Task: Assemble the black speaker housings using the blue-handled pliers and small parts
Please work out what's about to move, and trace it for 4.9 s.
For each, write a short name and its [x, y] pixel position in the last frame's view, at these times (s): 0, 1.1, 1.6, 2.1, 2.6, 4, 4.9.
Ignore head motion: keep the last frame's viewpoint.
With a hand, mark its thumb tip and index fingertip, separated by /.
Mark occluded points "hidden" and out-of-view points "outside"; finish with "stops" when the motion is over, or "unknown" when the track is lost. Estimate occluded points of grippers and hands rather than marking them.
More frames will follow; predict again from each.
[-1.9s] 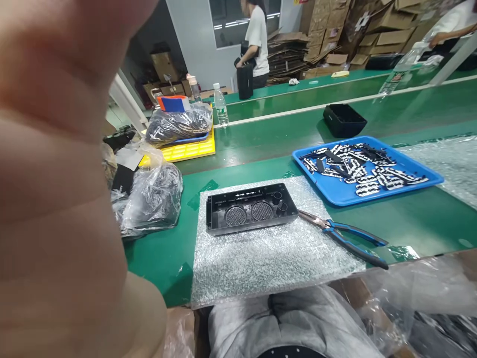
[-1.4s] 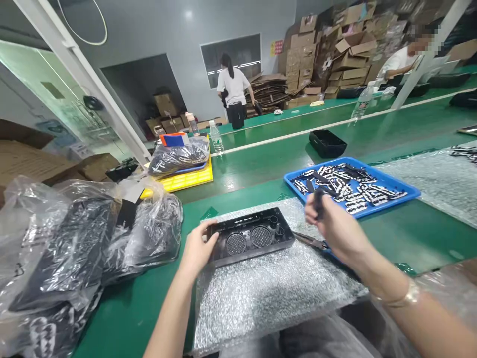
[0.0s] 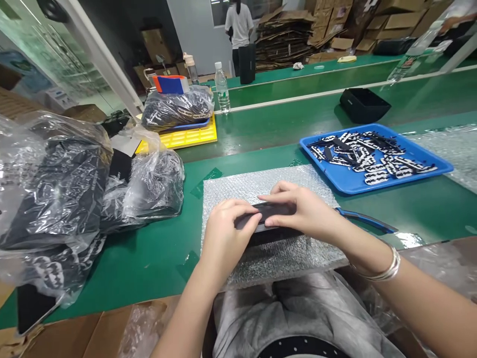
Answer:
black speaker housing: [265, 222] [269, 233] [261, 251] [263, 251] [271, 236] [276, 267] [279, 268]
blue-handled pliers: [352, 217] [352, 217] [352, 217] [352, 217] [347, 214] [282, 208] [290, 215]
small black strip: [267, 211] [276, 222] [279, 228] [277, 229] [284, 212] hidden hidden
left hand: [256, 215]/[261, 215] [258, 231]/[263, 231] [261, 244]/[269, 245] [265, 247]/[270, 244] [262, 239]/[277, 223] [249, 228]/[249, 227] [251, 228]/[248, 230]
right hand: [264, 219]/[256, 206] [291, 220]/[296, 230] [299, 230]/[306, 240] [292, 239]/[289, 239] [344, 220]/[344, 206] [299, 198]/[302, 204] [310, 203]/[309, 213]

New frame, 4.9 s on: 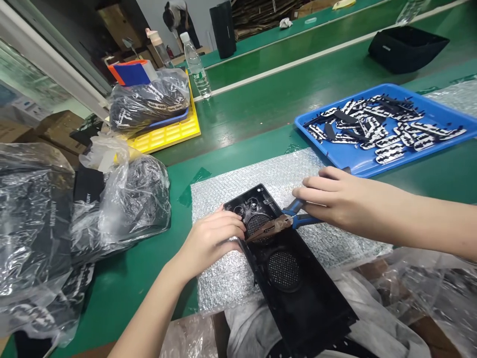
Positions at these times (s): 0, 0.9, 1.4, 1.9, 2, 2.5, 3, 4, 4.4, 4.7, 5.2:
black speaker housing: [285, 266] [288, 266] [294, 265] [288, 263] [288, 263] [290, 263] [291, 264] [295, 267] [299, 261] [291, 208] [268, 201]
blue-handled pliers: [289, 220] [296, 218] [312, 223] [319, 252] [317, 251] [320, 249] [323, 251] [343, 257] [348, 252] [370, 201] [375, 204]
left hand: [245, 243]/[243, 244] [248, 246]/[246, 248] [251, 246]/[251, 248] [270, 282]/[267, 273] [268, 278]/[267, 273] [271, 276]/[267, 277] [273, 276]/[269, 280] [276, 277]/[269, 285] [281, 273]/[275, 278] [272, 232]/[268, 236] [283, 228]/[264, 191]
right hand: [312, 204]/[312, 214] [309, 207]/[327, 217] [334, 212]/[337, 222] [341, 241]/[347, 240] [340, 242]/[339, 235] [345, 236]/[353, 241] [345, 234]/[353, 242] [368, 245]/[369, 252] [376, 239]/[366, 244] [364, 211]/[363, 206] [269, 226]/[281, 155]

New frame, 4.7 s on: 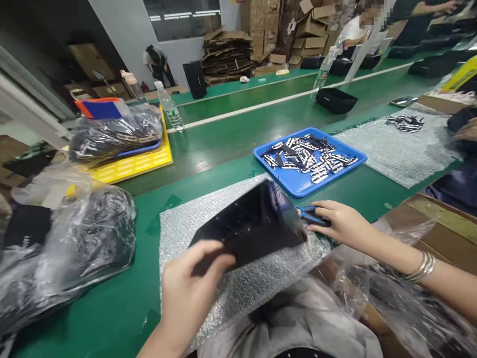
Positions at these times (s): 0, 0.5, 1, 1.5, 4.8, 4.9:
black speaker housing: [250, 227] [233, 222] [229, 215] [247, 118] stops
black speaker housing: [93, 234] [93, 234] [93, 234] [88, 239] hidden [247, 242]
small black strip: hidden [239, 207] [234, 192] hidden hidden hidden
small black strip: hidden hidden hidden hidden [297, 157] [271, 175]
left hand: [230, 249]/[227, 254] [236, 244]/[223, 214] [209, 242]/[203, 219] [104, 259]/[48, 268] unknown
right hand: [307, 224]/[308, 219] [228, 245]/[239, 184] [238, 231]/[240, 206] [210, 161]/[208, 168] [284, 152]/[288, 159] [271, 172]/[276, 179]

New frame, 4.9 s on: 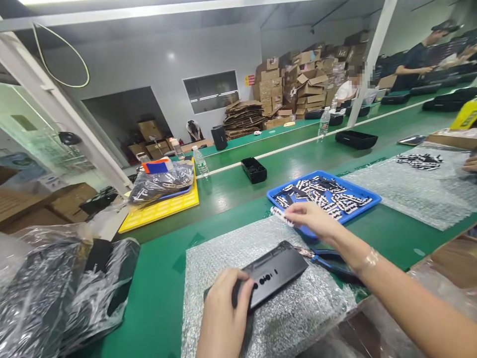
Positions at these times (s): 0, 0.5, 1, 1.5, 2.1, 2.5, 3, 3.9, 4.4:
black speaker housing: [262, 278] [260, 278] [260, 278] [260, 278] [260, 278] [260, 278] [256, 289] [259, 285] [261, 281]
small black strip: [282, 216] [247, 298] [247, 296] [251, 294] [232, 270] [230, 272] [248, 271] [252, 265] [260, 277]
left hand: [249, 283]/[250, 280] [245, 284]/[239, 277] [247, 282]/[244, 278] [247, 284]/[246, 279] [234, 269]/[234, 274] [242, 265]/[234, 271] [246, 276]/[229, 271] [244, 273]/[230, 270] [249, 283]/[249, 284]
right hand: [281, 214]/[286, 220] [243, 289]/[247, 291] [249, 288]/[249, 293] [257, 292]/[254, 295] [286, 239]/[289, 239] [393, 346]/[397, 351] [259, 274]/[254, 267] [259, 256]/[268, 259] [267, 268]/[271, 269]

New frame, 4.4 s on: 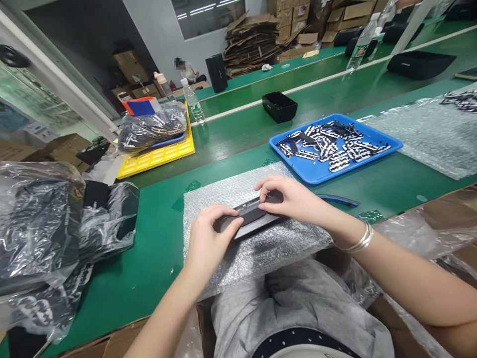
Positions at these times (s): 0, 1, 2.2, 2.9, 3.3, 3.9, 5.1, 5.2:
black speaker housing: [252, 218] [253, 232] [263, 258] [263, 261] [265, 259] [270, 259] stops
blue-handled pliers: [335, 200] [335, 200] [320, 202] [261, 217] [263, 214] [286, 225] [293, 242] [295, 239]
small black strip: [250, 214] [255, 222] hidden hidden hidden hidden hidden hidden
left hand: [239, 218]/[239, 219] [245, 239]/[250, 237] [247, 273]/[224, 242] [232, 242]/[230, 245] [227, 238]/[231, 247] [235, 238]/[237, 246] [253, 266]/[252, 270] [253, 266]/[251, 271]
right hand: [259, 207]/[262, 208] [268, 224]/[270, 229] [324, 214]/[318, 213] [283, 202]/[275, 208] [275, 204]/[287, 208] [302, 216]/[309, 222] [310, 228]/[316, 234] [312, 229]/[320, 235]

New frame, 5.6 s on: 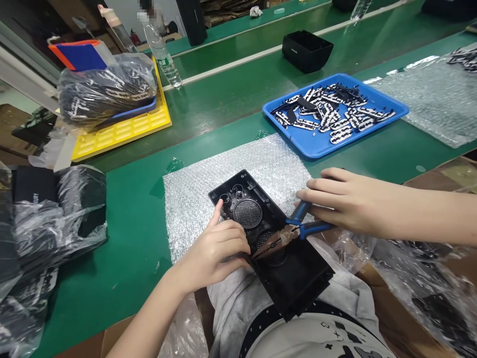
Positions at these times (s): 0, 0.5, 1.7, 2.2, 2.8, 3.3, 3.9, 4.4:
black speaker housing: [268, 244] [270, 244] [239, 200] [241, 201] [239, 197] [242, 199] [242, 215] [203, 129]
blue-handled pliers: [297, 227] [310, 228] [328, 178] [328, 178] [328, 178] [328, 178] [328, 178] hidden
left hand: [250, 256]/[249, 261] [250, 253]/[246, 262] [233, 207]/[216, 172] [239, 226]/[210, 187] [220, 209]/[209, 180] [227, 213]/[214, 181] [237, 233]/[216, 192] [121, 196]/[96, 180]
right hand: [318, 211]/[321, 216] [333, 211]/[328, 216] [233, 221]/[252, 155] [239, 228]/[253, 161] [231, 224]/[251, 158] [232, 217]/[253, 159] [255, 263]/[253, 199] [215, 120]/[200, 122]

